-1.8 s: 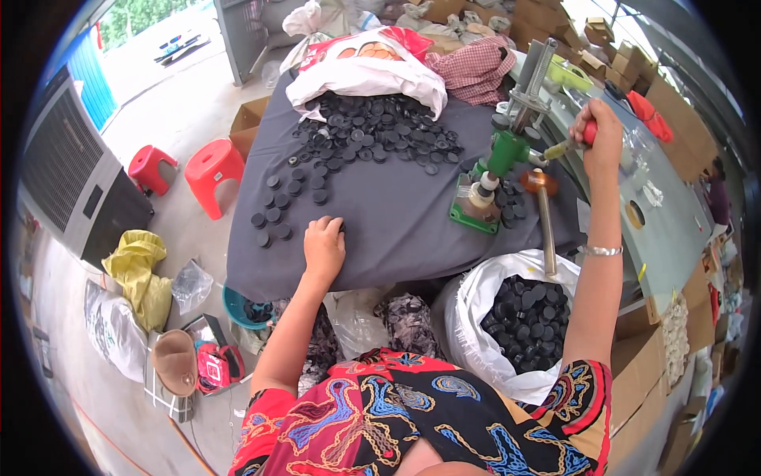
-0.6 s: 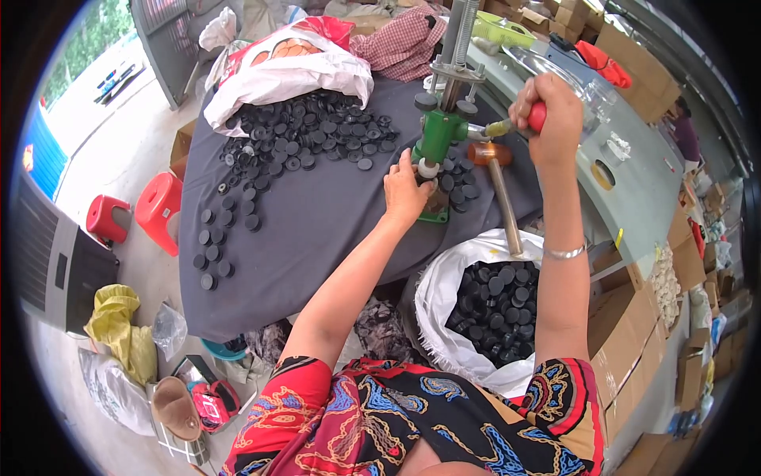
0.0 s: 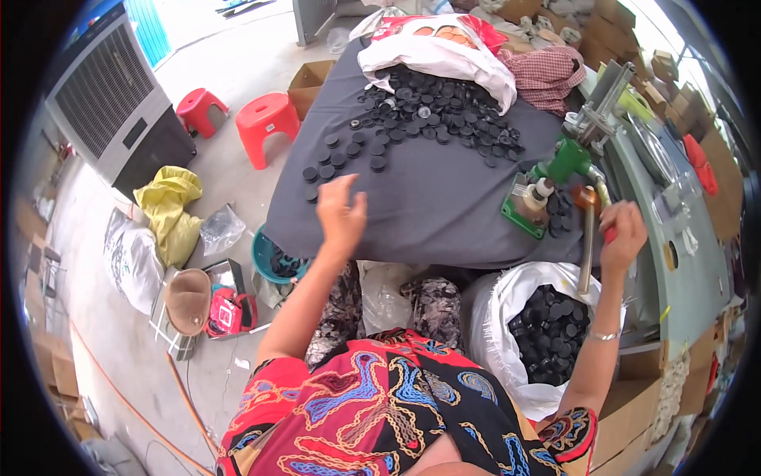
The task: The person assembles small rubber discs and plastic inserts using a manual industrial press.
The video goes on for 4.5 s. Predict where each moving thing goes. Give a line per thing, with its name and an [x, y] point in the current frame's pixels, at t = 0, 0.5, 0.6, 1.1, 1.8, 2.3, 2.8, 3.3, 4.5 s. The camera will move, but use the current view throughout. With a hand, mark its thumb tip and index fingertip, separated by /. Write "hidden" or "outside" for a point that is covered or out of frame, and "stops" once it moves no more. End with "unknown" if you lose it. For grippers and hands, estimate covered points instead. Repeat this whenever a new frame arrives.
press lever with red knob: [606, 214] [613, 188] [617, 184] [623, 162] [617, 180] [599, 216] [624, 162] [622, 147] [623, 145]
black rubber disc: hidden hidden hidden [524, 192] [512, 190] [497, 188] [523, 194] [507, 194] [429, 269]
left hand: [361, 196]/[355, 176] [376, 206]/[376, 188] [416, 211]/[418, 192] [525, 204]/[524, 172] [516, 198]/[512, 166] [500, 197]/[498, 176] [526, 202]/[524, 172] [508, 204]/[500, 165] [399, 272]/[401, 253]
right hand: [620, 205]/[610, 222] [639, 165]/[629, 180] [641, 160]/[631, 175] [647, 129]/[639, 143] [624, 161]/[612, 180] [579, 222]/[583, 238] [644, 124]/[635, 138] [644, 101]/[637, 111] [433, 279]/[431, 265]

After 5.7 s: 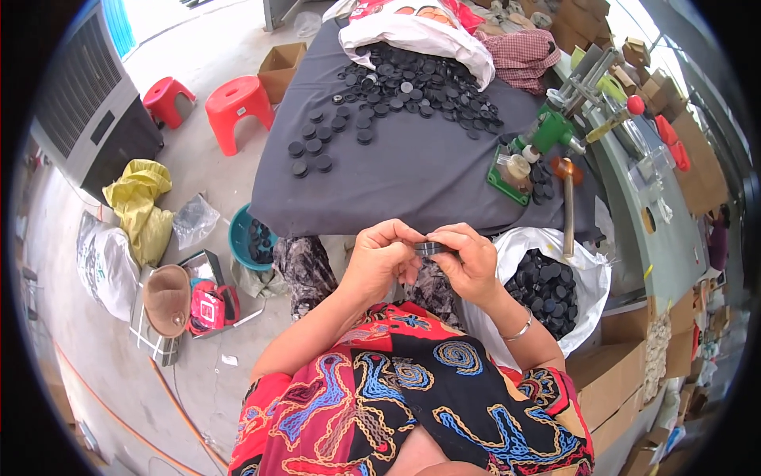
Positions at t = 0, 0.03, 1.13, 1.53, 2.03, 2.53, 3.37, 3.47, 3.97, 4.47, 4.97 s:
black rubber disc: [428, 249] [429, 248] [436, 235] [427, 227] [426, 231] [428, 237] [423, 228] [423, 228] [420, 228] [418, 232] [415, 234]
left hand: [411, 246]/[417, 238] [411, 246]/[417, 238] [418, 243]/[422, 234] [415, 239]/[421, 227] [413, 235]/[415, 228] [409, 245]/[419, 231] [410, 240]/[415, 226] [410, 237]/[415, 225] [405, 220]/[412, 228] [400, 229]/[409, 231] [394, 233]/[402, 235]
right hand: [431, 253]/[434, 236] [431, 252]/[434, 235] [443, 238]/[437, 228] [440, 227]/[430, 213] [436, 235]/[428, 219] [439, 238]/[428, 226] [437, 228]/[427, 217] [437, 226]/[427, 216] [433, 229]/[423, 218] [429, 230]/[420, 220] [425, 231]/[416, 222]

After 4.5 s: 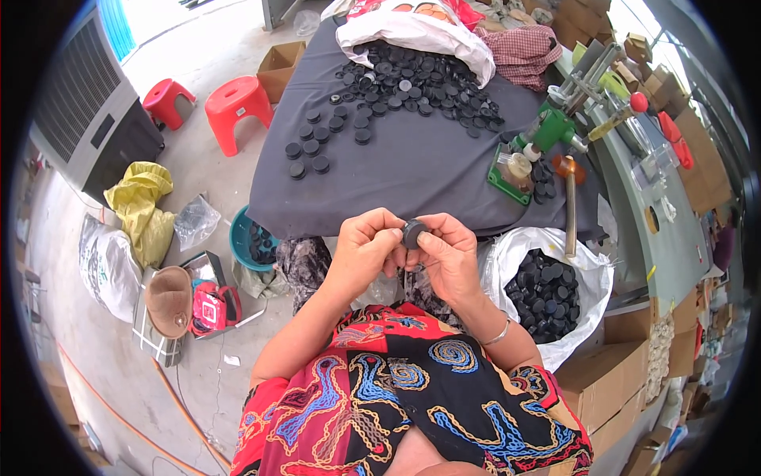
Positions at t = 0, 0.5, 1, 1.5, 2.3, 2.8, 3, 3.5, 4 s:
press lever with red knob: [618, 118] [618, 118] [618, 118] [618, 118] [618, 118] [618, 118] [618, 118] [622, 140] [627, 120]
black rubber disc: [296, 170] [296, 170] [296, 170] [296, 170] [296, 170] [296, 170] [296, 170] [295, 169] [330, 157]
left hand: [397, 231]/[405, 233] [390, 235]/[399, 237] [396, 245]/[404, 240] [393, 241]/[400, 240] [407, 234]/[409, 238] [375, 204]/[380, 206] [321, 182]/[314, 174] [295, 176]/[285, 158] [339, 167]/[329, 143]
right hand: [426, 232]/[416, 222] [421, 234]/[412, 224] [421, 235]/[413, 226] [419, 236]/[410, 226] [436, 229]/[428, 219] [531, 267]/[529, 267] [561, 245]/[558, 242] [652, 112]/[643, 108] [637, 70]/[629, 81]

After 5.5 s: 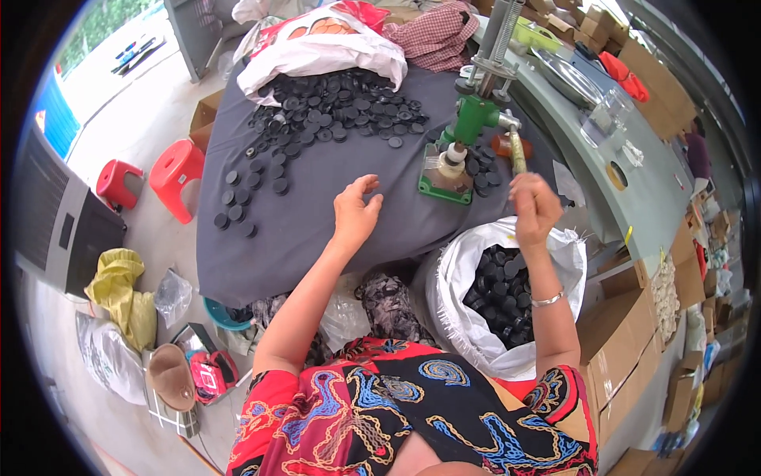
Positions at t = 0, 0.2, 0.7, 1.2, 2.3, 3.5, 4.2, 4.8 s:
press lever with red knob: [521, 176] [532, 163] [543, 134] [515, 179] [546, 105] [523, 173] [544, 98] [546, 94]
black rubber disc: [249, 228] [249, 228] [249, 228] [249, 228] [385, 180] [452, 168] hidden hidden
black rubber disc: [281, 187] [281, 187] [281, 187] [281, 187] [281, 187] [281, 187] [314, 194] [452, 161]
left hand: [379, 199]/[375, 178] [390, 201]/[390, 180] [446, 191]/[443, 161] [393, 200]/[387, 173] [387, 192]/[378, 165] [343, 180]/[333, 158] [322, 200]/[315, 184] [448, 172]/[441, 137]
right hand: [520, 186]/[517, 192] [545, 148]/[534, 160] [561, 105]/[551, 120] [520, 196]/[516, 204] [565, 57]/[557, 73] [530, 181]/[526, 192] [563, 48]/[556, 62] [564, 49]/[556, 65]

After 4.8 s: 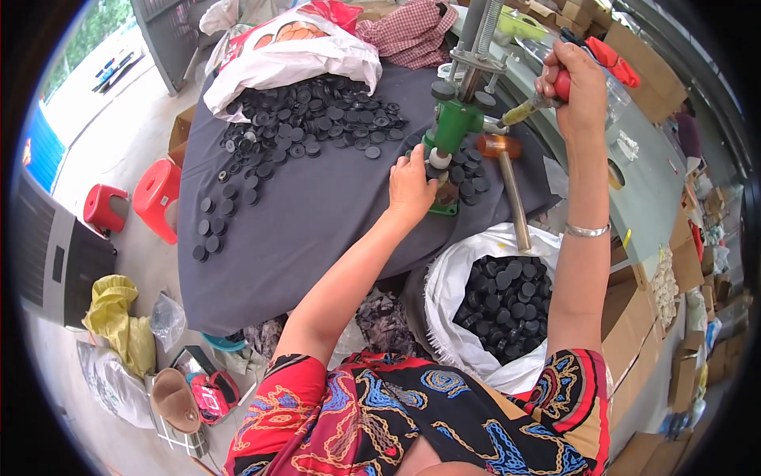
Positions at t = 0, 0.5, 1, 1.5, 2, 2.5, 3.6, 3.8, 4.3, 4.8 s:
press lever with red knob: [539, 101] [507, 196] [528, 146] [540, 108] [537, 102] [537, 105] [533, 116] [539, 106] [538, 106] [530, 140]
black rubber disc: [213, 244] [213, 244] [230, 250] [249, 256] [386, 195] [435, 171] [427, 181] hidden hidden hidden
black rubber disc: [200, 252] [200, 252] [200, 252] [200, 252] [200, 252] [200, 252] [208, 254] [287, 229] [427, 172] [434, 173]
left hand: [431, 181]/[420, 144] [420, 187]/[402, 151] [235, 235]/[216, 219] [261, 254]/[252, 241] [388, 204]/[379, 175] [436, 177]/[420, 144] [220, 254]/[203, 241] [300, 233]/[282, 205] [426, 183]/[414, 148] [437, 176]/[413, 144]
right hand: [557, 43]/[547, 61] [504, 211]/[501, 220] [552, 120]/[544, 138] [561, 56]/[554, 71] [555, 43]/[546, 59] [557, 48]/[548, 67] [553, 67]/[545, 86] [555, 50]/[547, 68] [555, 49]/[545, 68] [551, 111]/[539, 131]

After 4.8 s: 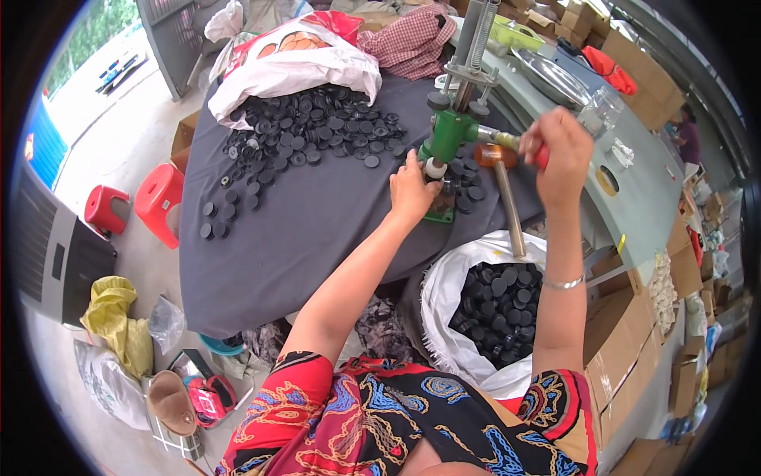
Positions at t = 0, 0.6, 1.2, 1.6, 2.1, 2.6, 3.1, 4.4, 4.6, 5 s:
press lever with red knob: [523, 148] [513, 172] [532, 111] [530, 112] [529, 110] [522, 155] [519, 194] [528, 112] [529, 115] [527, 132]
black rubber disc: [220, 228] [216, 234] [260, 236] [388, 187] [426, 176] [430, 178] [439, 187] hidden hidden hidden
black rubber disc: hidden hidden hidden hidden hidden hidden hidden [395, 181] [420, 177] [426, 179]
left hand: [435, 184]/[412, 153] [218, 230]/[200, 215] [268, 239]/[263, 224] [387, 199]/[379, 164] [428, 187]/[415, 153] [434, 187]/[418, 151] [287, 185]/[279, 168] [388, 196]/[379, 166] [418, 188]/[412, 156] [424, 186]/[416, 153]
right hand: [543, 119]/[532, 139] [531, 157]/[524, 175] [548, 56]/[542, 73] [544, 53]/[536, 71] [545, 53]/[537, 71] [536, 137]/[530, 156] [506, 210]/[506, 220] [542, 58]/[535, 78] [542, 59]/[534, 81] [544, 89]/[534, 111]

